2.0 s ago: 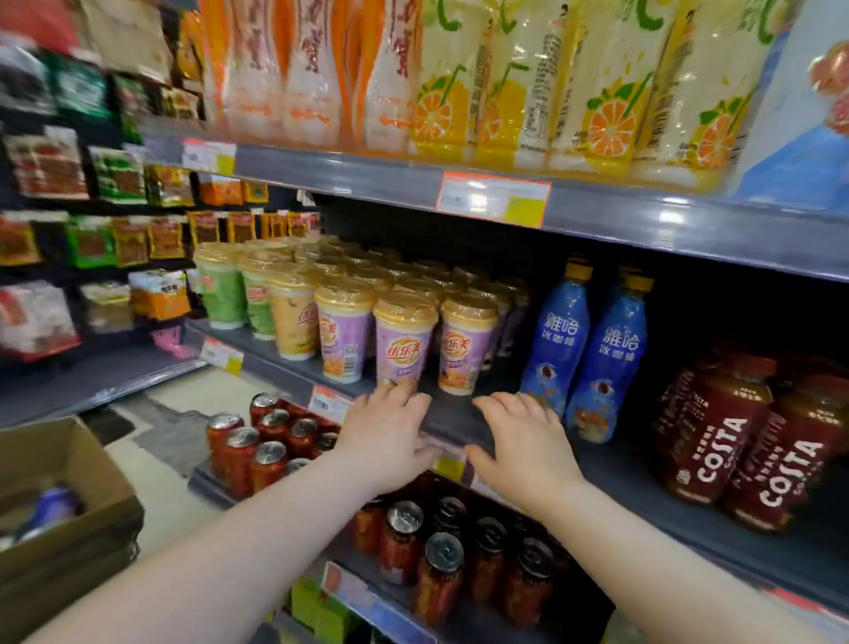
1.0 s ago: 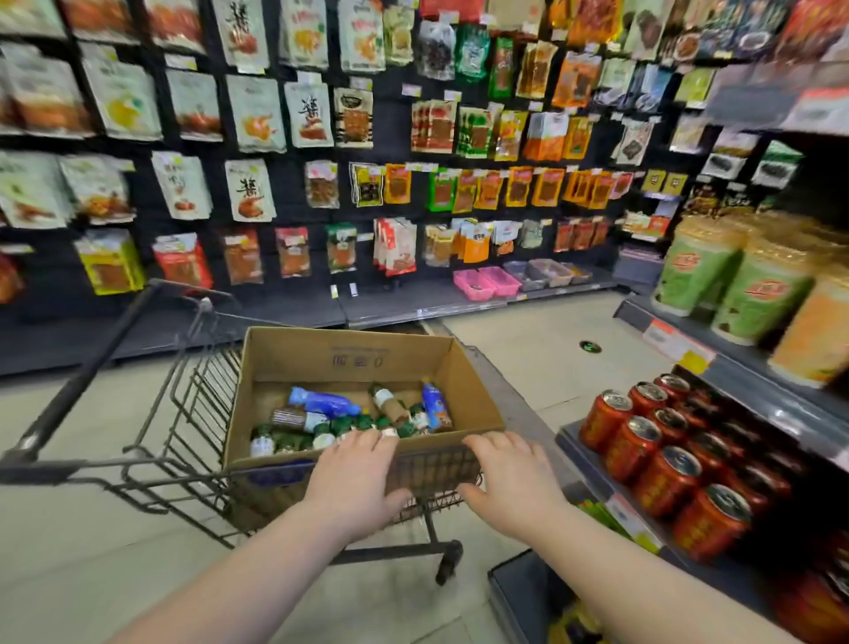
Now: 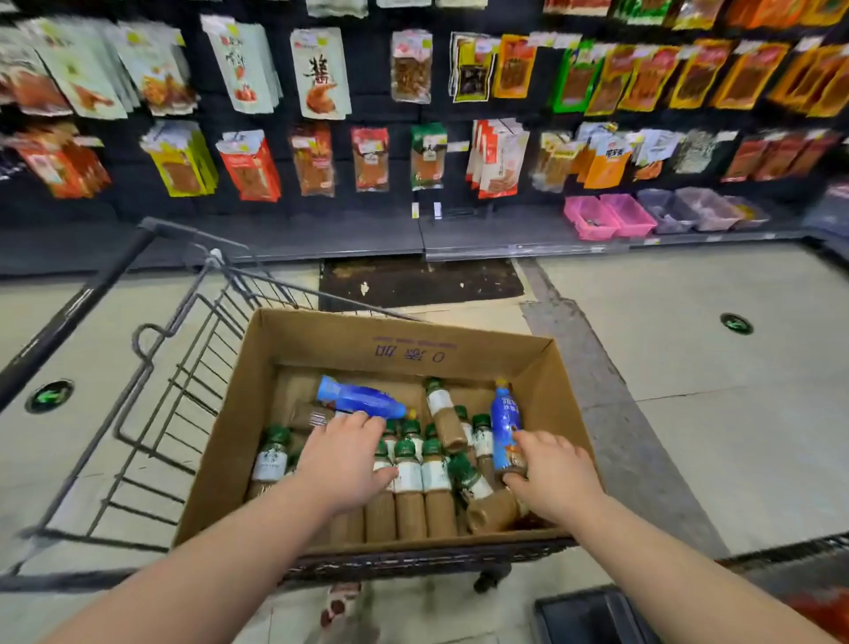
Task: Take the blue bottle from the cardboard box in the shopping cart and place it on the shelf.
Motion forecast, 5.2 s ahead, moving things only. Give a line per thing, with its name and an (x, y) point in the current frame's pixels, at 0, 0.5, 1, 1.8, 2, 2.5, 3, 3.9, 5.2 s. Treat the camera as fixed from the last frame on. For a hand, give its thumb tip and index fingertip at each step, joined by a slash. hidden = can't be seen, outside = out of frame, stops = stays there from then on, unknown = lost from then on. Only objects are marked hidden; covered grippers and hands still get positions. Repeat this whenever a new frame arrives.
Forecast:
blue iced coffee bottle: (361, 397) (361, 397) (361, 397) (372, 400) (372, 400) (400, 391) (429, 391) hidden hidden
left hand: (401, 464)/(385, 416) (372, 418)/(372, 387) (371, 408)/(373, 379) (372, 415)/(379, 391) (372, 417)/(383, 391) (418, 404)/(404, 376) (463, 404)/(446, 371) unknown
right hand: (501, 467)/(511, 428) (486, 451)/(507, 430) (494, 439)/(513, 427) (488, 432)/(516, 443) (486, 435)/(513, 442) (472, 423)/(509, 419) (481, 430)/(525, 430) unknown

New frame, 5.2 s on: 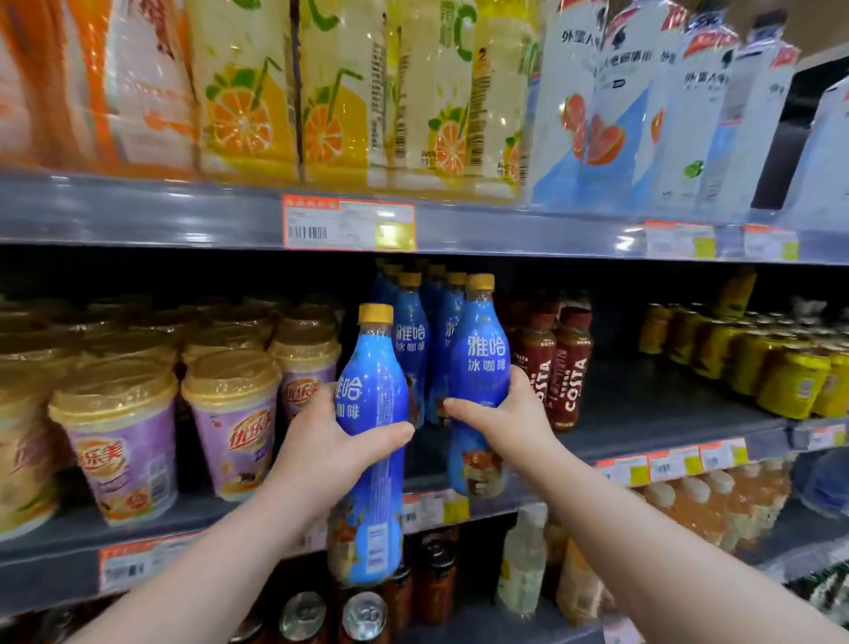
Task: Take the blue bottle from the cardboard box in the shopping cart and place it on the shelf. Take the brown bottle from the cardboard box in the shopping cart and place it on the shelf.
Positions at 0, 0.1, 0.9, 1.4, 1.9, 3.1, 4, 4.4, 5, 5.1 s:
blue iced coffee bottle: (370, 449) (371, 427) (434, 362) (430, 364) (425, 362) (444, 363) (423, 421) hidden hidden hidden
blue iced coffee bottle: (479, 388) (474, 373) (479, 362) (484, 355) (474, 354) (492, 357) (477, 468) hidden hidden hidden
left hand: (406, 426)/(370, 394) (405, 410)/(367, 381) (452, 381)/(381, 339) (435, 428)/(395, 388) (429, 422)/(386, 386) (447, 417)/(389, 393) outside unknown
right hand: (438, 404)/(477, 372) (442, 388)/(474, 360) (439, 429)/(460, 389) (442, 422)/(462, 382) (440, 417)/(454, 380) (438, 427)/(462, 375) outside unknown

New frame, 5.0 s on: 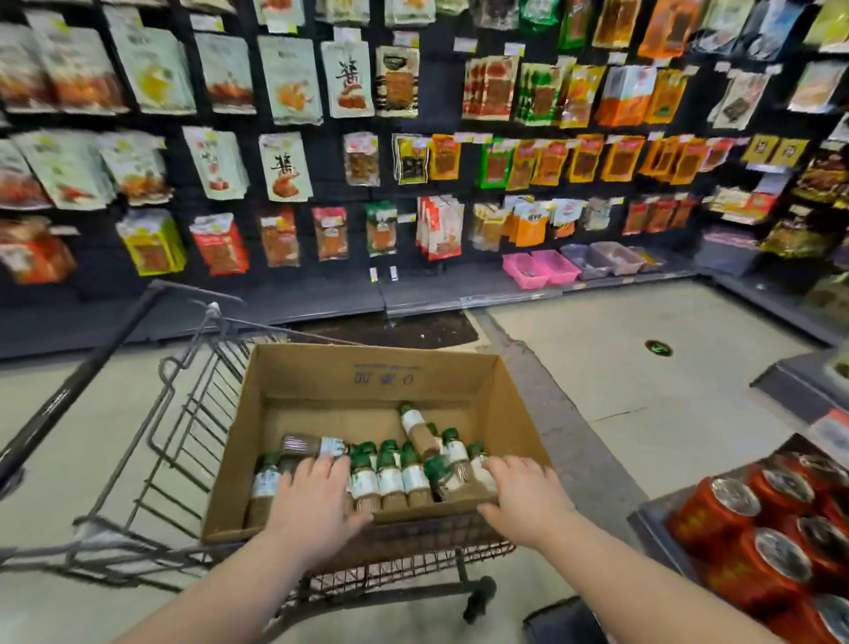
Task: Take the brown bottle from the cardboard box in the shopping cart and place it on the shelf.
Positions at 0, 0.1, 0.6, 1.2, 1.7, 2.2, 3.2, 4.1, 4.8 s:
brown Starbucks latte bottle: hidden hidden (470, 498) (470, 498) (472, 504) (442, 468) (453, 484) (476, 429) (592, 598)
brown Starbucks latte bottle: (448, 483) (448, 483) (448, 483) (448, 483) (448, 483) (422, 489) (382, 490) (422, 431) (541, 524)
left hand: (377, 502)/(349, 445) (382, 490)/(352, 439) (356, 465)/(335, 430) (391, 451)/(383, 424) (428, 462)/(417, 443) (444, 439)/(432, 449) (409, 458)/(389, 456) (443, 414)/(429, 396) (568, 521)/(561, 486)
right hand: (477, 497)/(480, 460) (479, 482)/(484, 450) (463, 463)/(467, 440) (474, 467)/(487, 457) (468, 474)/(506, 470) (433, 453)/(455, 427) (439, 478)/(452, 468) (459, 409)/(479, 410) (591, 539)/(622, 550)

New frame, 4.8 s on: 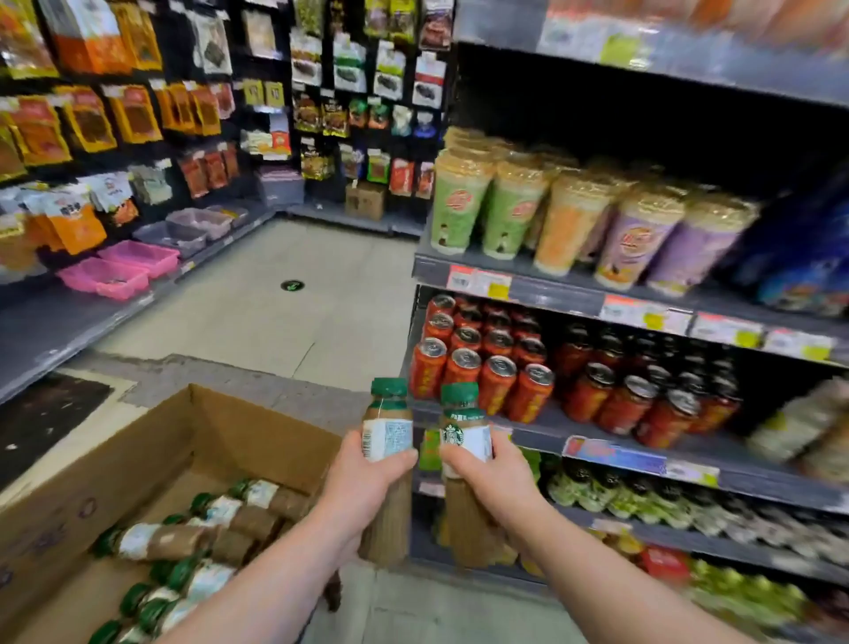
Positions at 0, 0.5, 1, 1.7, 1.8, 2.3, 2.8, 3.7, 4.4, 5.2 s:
brown Starbucks latte bottle: (468, 475) outside outside outside outside outside outside outside stops
brown Starbucks latte bottle: (387, 473) (744, 566) outside outside outside outside outside outside outside outside
left hand: (417, 449)/(389, 433) (844, 578)/(791, 526) outside outside outside outside outside outside outside outside
right hand: (441, 444)/(455, 432) outside outside outside outside outside outside outside outside outside

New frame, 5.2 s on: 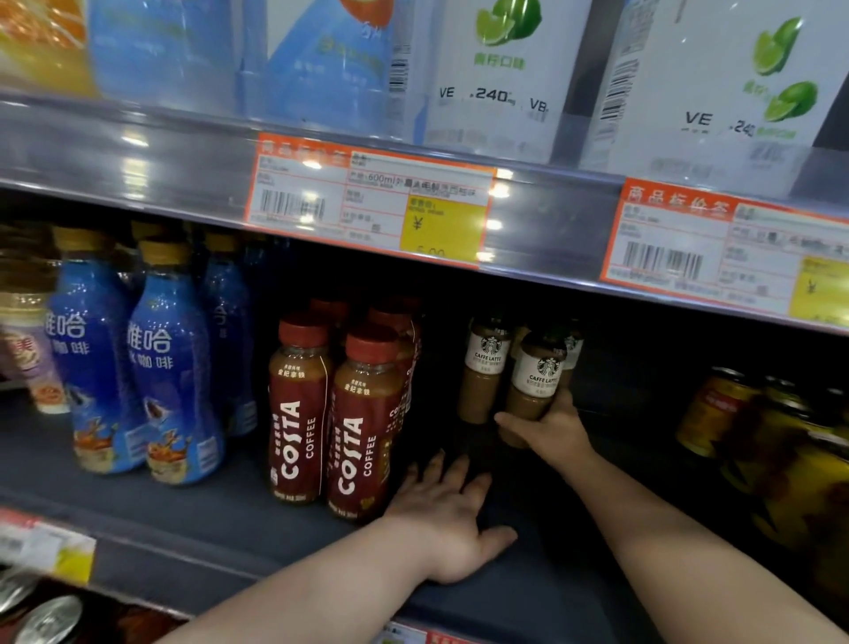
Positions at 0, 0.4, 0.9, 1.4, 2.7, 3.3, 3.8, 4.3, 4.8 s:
brown Starbucks latte bottle: (532, 389) (526, 378) (527, 374) (524, 373) (524, 379) (524, 379) hidden hidden hidden
left hand: (509, 525)/(488, 464) (510, 526)/(489, 465) (510, 527)/(488, 464) (509, 526)/(488, 464) (487, 593)/(456, 519) unknown
right hand: (499, 419)/(543, 388) (498, 413)/(530, 391) (478, 399)/(548, 369) (494, 407)/(529, 379) (492, 547)/(501, 486) unknown

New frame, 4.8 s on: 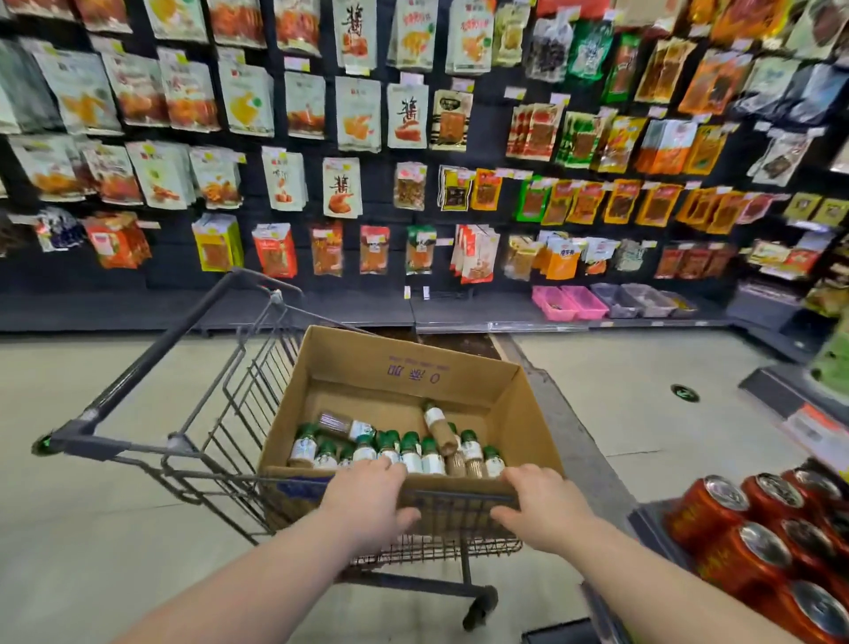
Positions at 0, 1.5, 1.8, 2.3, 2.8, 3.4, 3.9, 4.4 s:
brown Starbucks latte bottle: hidden (366, 472) (365, 476) (373, 445) (386, 393) (420, 388) (562, 627) hidden
brown Starbucks latte bottle: (439, 429) (439, 429) (438, 427) (443, 430) (451, 396) (480, 422) outside hidden
left hand: (421, 506)/(404, 469) (382, 455)/(349, 458) (385, 465)/(347, 466) (384, 442)/(368, 433) (398, 396)/(386, 381) (440, 390)/(439, 373) outside/(621, 603) unknown
right hand: (487, 504)/(496, 478) (436, 422)/(444, 417) (423, 425)/(445, 416) (432, 429)/(441, 424) (439, 396)/(446, 385) (463, 407)/(493, 399) outside unknown

